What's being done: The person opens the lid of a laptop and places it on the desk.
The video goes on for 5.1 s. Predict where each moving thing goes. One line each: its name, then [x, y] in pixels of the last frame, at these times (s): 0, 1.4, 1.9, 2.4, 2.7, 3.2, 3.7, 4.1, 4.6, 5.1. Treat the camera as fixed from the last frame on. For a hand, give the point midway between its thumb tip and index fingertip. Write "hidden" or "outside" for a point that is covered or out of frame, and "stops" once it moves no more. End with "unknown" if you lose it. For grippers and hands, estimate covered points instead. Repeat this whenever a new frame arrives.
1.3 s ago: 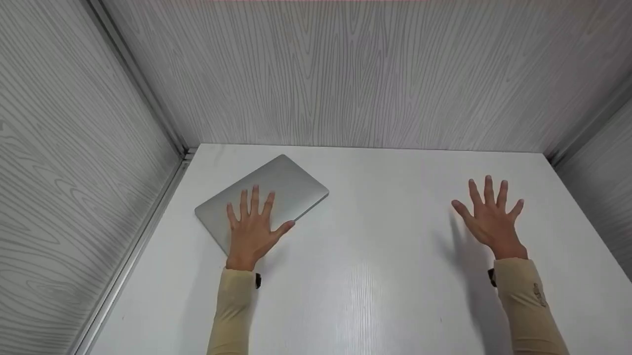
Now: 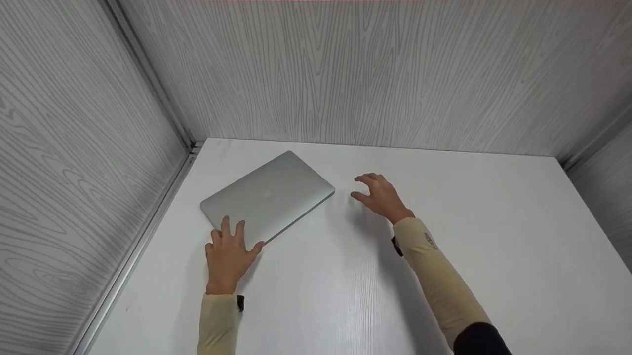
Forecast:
silver laptop: [268, 197] [268, 197] [267, 197] [268, 196] [269, 197] [270, 198] [275, 199] [281, 201] [288, 201] [299, 202]
left hand: [247, 228] [240, 239] [245, 237] [245, 236] [246, 236] [246, 237] [250, 238] [254, 239] [261, 240] [272, 241]
right hand: [348, 183] [315, 196] [313, 195] [313, 195] [314, 195] [314, 197] [318, 199] [323, 202] [330, 203] [341, 206]

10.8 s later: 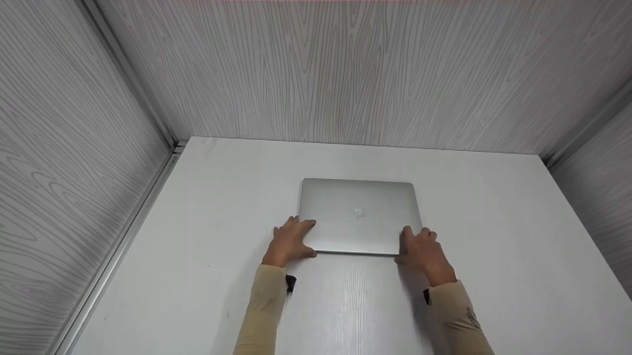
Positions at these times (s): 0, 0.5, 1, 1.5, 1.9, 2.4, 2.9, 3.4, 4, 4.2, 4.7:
left hand: [311, 233] [307, 234] [305, 240] [299, 245] [303, 256] [339, 281] stops
right hand: [397, 245] [366, 238] [365, 238] [363, 232] [363, 235] [364, 237] [366, 236] [371, 236] [403, 237] [412, 239] [420, 241]

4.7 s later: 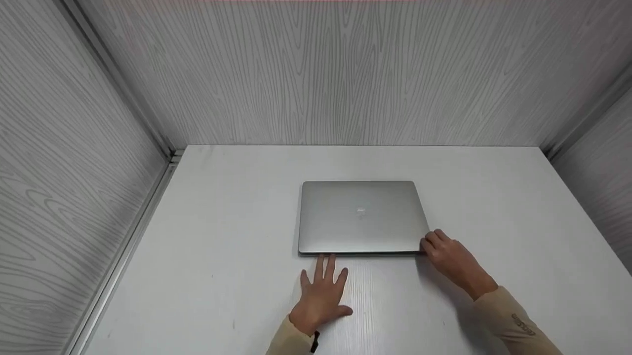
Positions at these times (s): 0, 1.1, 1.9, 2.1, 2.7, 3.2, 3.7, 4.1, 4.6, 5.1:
right hand: [424, 240] [426, 228] [430, 218] [430, 214] [423, 215] [422, 215] [426, 209] [427, 199] [427, 188] [427, 177]

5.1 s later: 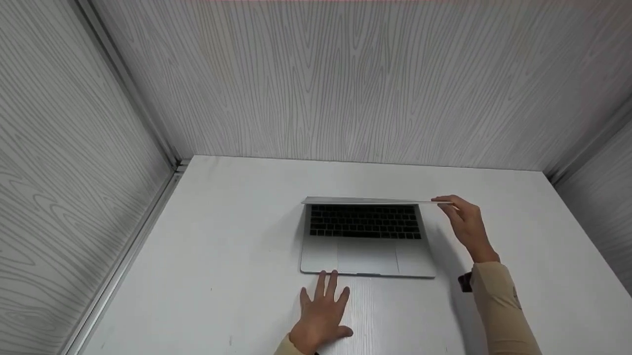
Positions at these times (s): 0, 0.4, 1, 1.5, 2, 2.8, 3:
silver laptop: [366, 231] [366, 229] [366, 225] [366, 220] [365, 219] [365, 215] [365, 213]
right hand: [432, 197] [431, 189] [432, 179] [433, 173] [431, 167] [433, 162] [429, 160]

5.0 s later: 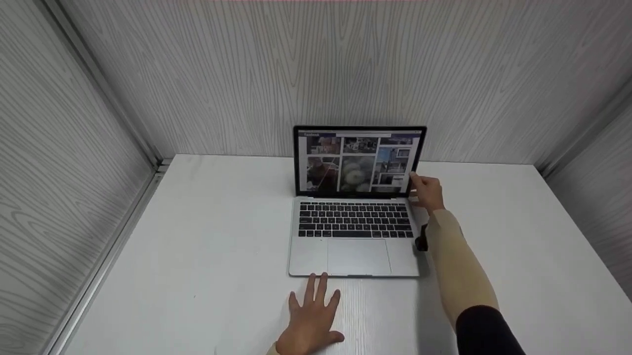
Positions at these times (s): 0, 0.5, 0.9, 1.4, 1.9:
right hand: [406, 173] [403, 178] [403, 177] [403, 179] [403, 200]

